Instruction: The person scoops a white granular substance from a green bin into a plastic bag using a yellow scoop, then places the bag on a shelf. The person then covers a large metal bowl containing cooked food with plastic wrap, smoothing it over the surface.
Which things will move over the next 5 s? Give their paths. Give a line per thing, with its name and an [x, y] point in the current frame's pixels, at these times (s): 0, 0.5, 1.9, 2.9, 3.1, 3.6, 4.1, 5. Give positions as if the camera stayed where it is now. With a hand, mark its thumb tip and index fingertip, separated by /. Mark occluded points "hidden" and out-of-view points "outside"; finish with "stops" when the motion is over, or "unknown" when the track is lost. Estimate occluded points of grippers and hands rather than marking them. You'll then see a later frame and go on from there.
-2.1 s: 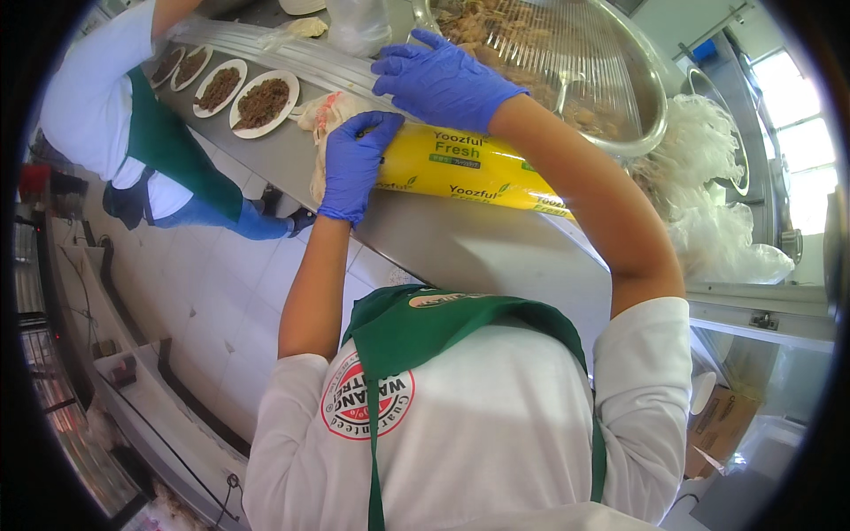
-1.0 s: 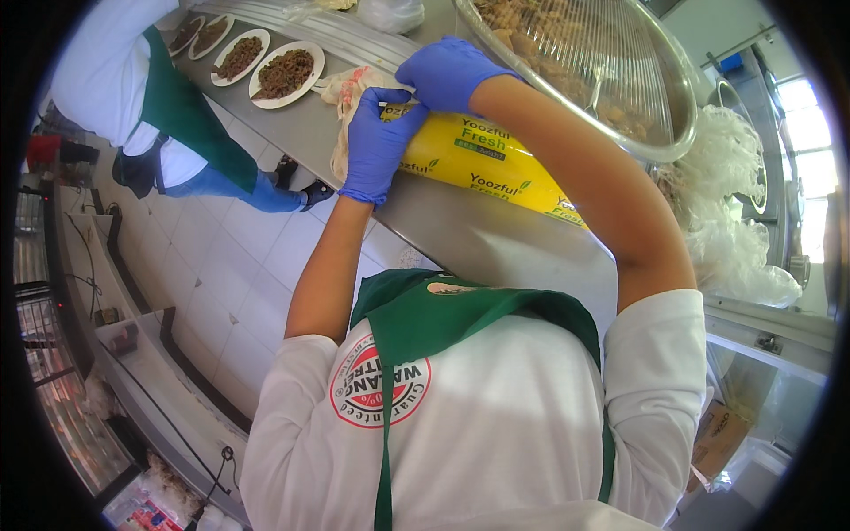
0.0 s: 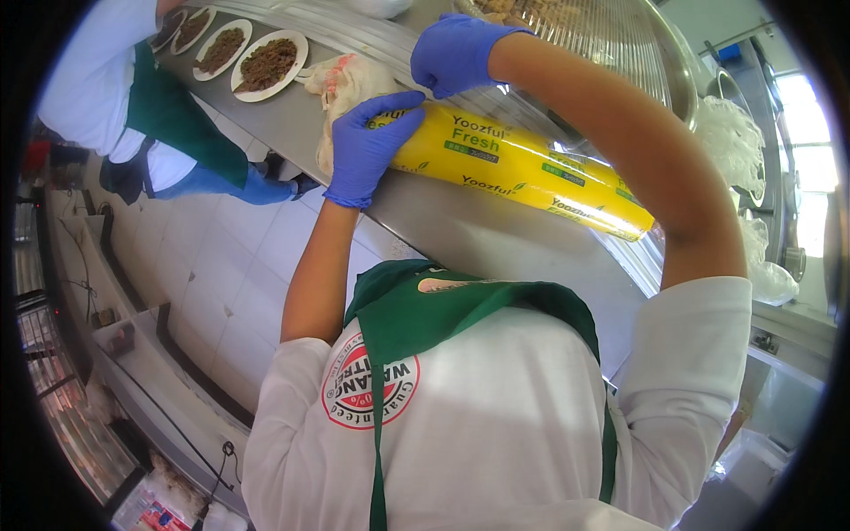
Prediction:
yellow roll of plastic wrap: [515, 163] [522, 163] [510, 167] [510, 178] [509, 179] [502, 187] stops
clear sheet of plastic wrap: [591, 33] [606, 37] [584, 65] [588, 59] [591, 61] [572, 65] [581, 69] [579, 78]
left hand: [418, 115]/[416, 99] [410, 125]/[413, 110] [465, 160]/[474, 114] [493, 201]/[492, 132] [497, 207]/[510, 134] [485, 212]/[502, 145] [500, 206]/[515, 149] [496, 200]/[525, 152]
right hand: [441, 89]/[442, 83] [433, 84]/[436, 82] [476, 102]/[477, 101] [495, 94]/[501, 98] [524, 127]/[525, 123] [482, 115]/[481, 114] [528, 133]/[523, 130] [533, 133]/[529, 138]

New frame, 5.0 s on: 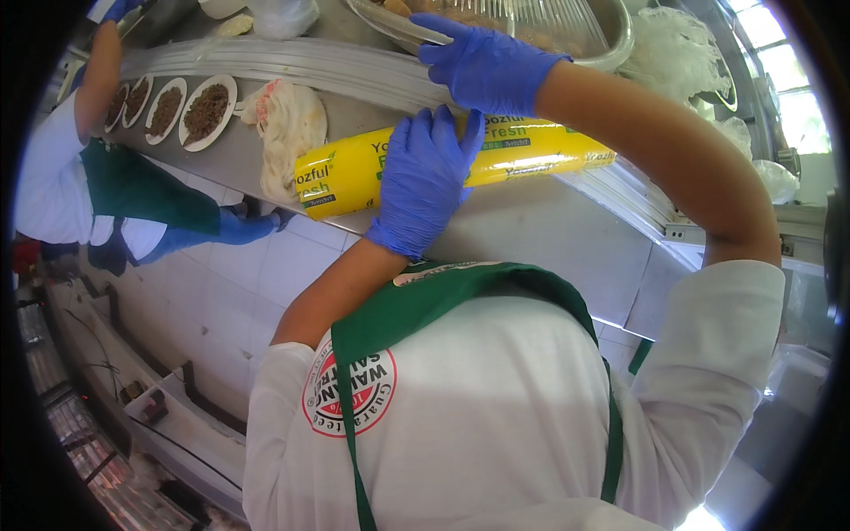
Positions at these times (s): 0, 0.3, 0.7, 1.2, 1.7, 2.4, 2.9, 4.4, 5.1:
yellow roll of plastic wrap: [458, 157] [446, 147] [436, 136] [417, 120] [416, 137] stops
clear sheet of plastic wrap: [507, 16] [483, 8] outside outside outside outside outside outside outside
left hand: [462, 170]/[474, 109] [447, 166]/[467, 104] [439, 149]/[458, 83] [435, 145]/[446, 64] [448, 129]/[468, 67] [475, 132]/[510, 75] [479, 117]/[517, 73] [496, 140]/[528, 72] [505, 130]/[545, 81]
right hand: [478, 88]/[476, 95] [462, 89]/[456, 90] [461, 65]/[458, 59] [443, 43]/[429, 43] [449, 33]/[442, 30] [484, 51]/[484, 44] [509, 35]/[504, 35] [543, 34]/[546, 41] [530, 48]/[533, 50]

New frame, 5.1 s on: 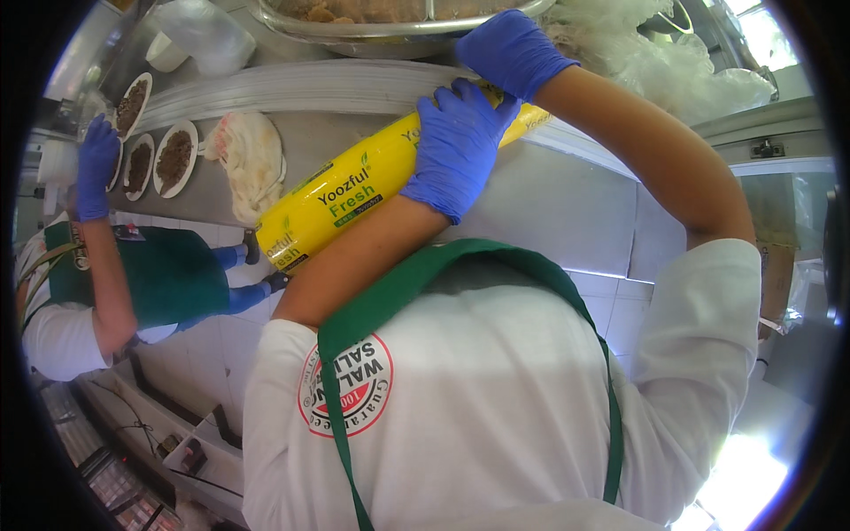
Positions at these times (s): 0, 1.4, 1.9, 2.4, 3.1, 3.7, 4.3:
yellow roll of plastic wrap: [402, 159] [412, 171] [412, 176] [403, 166] stops
clear sheet of plastic wrap: [405, 9] [398, 16] [409, 6] outside outside outside outside
left hand: [480, 136]/[509, 86] [481, 135]/[526, 93] [496, 150]/[539, 116] outside outside outside outside
right hand: [489, 54]/[492, 56] [527, 48]/[529, 47] [518, 46]/[498, 36] [570, 20]/[562, 16] [437, 31]/[433, 24] [439, 34]/[433, 27] [417, 55]/[382, 31]

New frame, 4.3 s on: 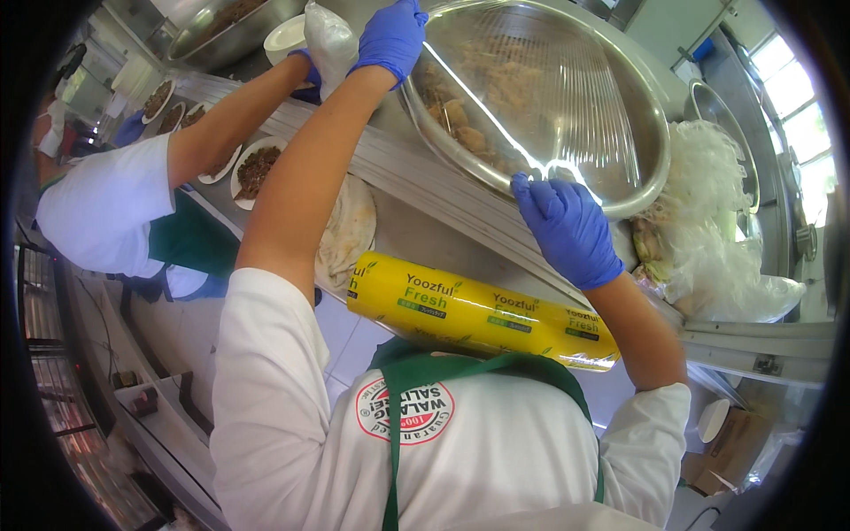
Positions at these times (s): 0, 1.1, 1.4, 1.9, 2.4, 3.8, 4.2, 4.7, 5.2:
yellow roll of plastic wrap: [483, 313] [483, 313] [483, 313] [483, 313] [483, 313] [501, 312] [503, 313] stops
clear sheet of plastic wrap: [525, 93] [516, 98] [521, 99] [523, 99] [519, 103] [533, 125] stops
left hand: [420, 12]/[410, 18] [406, 59]/[419, 61] [401, 41]/[395, 39] [420, 13]/[407, 14] [403, 36]/[403, 42] [479, 347]/[505, 338] [489, 334]/[510, 324] [493, 328]/[513, 317] [489, 335]/[514, 321]
right hand: [535, 210]/[517, 177] [539, 207]/[518, 177] [536, 211]/[521, 181] [540, 213]/[522, 183] [539, 216]/[516, 185] [550, 350]/[548, 340] [562, 348]/[560, 337] [609, 339]/[621, 322] [588, 359]/[617, 334]

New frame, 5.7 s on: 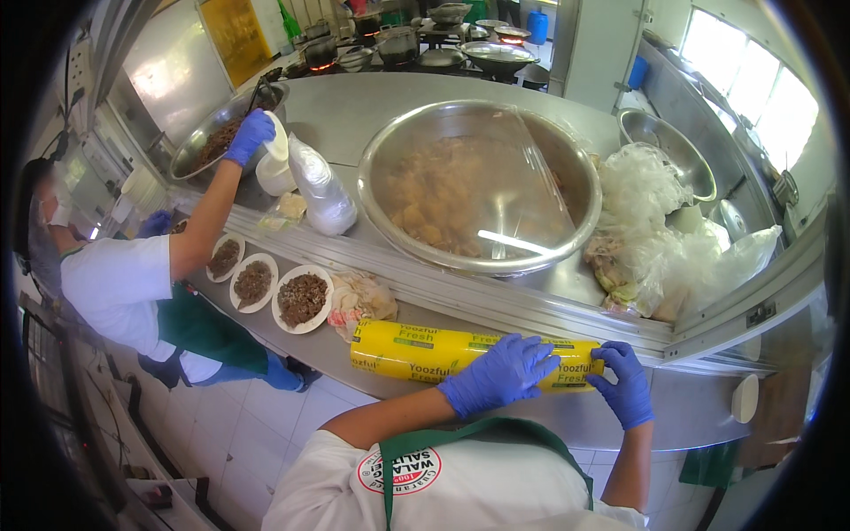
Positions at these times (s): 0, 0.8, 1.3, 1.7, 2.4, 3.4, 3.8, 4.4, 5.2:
yellow roll of plastic wrap: [478, 358] [491, 361] [513, 363] [515, 363] [517, 363] [520, 361] stops
left hand: [535, 393]/[556, 357] [538, 392]/[562, 361] [545, 395]/[575, 366] [548, 395]/[578, 364] [590, 384]/[603, 358] [597, 357]/[595, 348] [596, 358]/[591, 354] [605, 357]/[602, 353] [599, 385]/[603, 373]
right hand: [589, 381]/[597, 353] [604, 372]/[606, 366] [616, 380]/[615, 363] [609, 391]/[611, 368] [604, 378]/[623, 356] [594, 384]/[606, 372] stops

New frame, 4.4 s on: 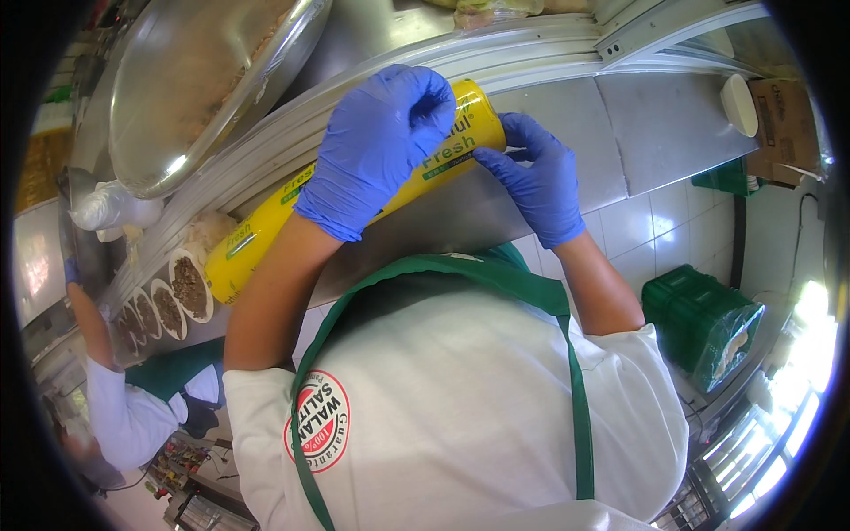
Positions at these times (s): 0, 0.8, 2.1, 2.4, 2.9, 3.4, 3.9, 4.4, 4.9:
yellow roll of plastic wrap: [352, 183] [353, 183] [351, 191] [347, 190] [348, 188] [332, 203] [312, 209] [314, 202] [311, 189]
left hand: [447, 111]/[444, 106] [478, 152]/[471, 131] [470, 141]/[465, 115] [475, 140]/[467, 116] [470, 129]/[464, 105] [341, 253]/[329, 234] [251, 285]/[228, 271] [257, 293]/[232, 286] [235, 263]/[225, 269]
right hand: [472, 153]/[488, 122] [474, 155]/[492, 126] [477, 158]/[492, 129] [481, 161]/[498, 133] [479, 161]/[498, 133] [507, 155]/[494, 112] [516, 135]/[503, 93] [521, 128]/[507, 85] [519, 130]/[508, 84]

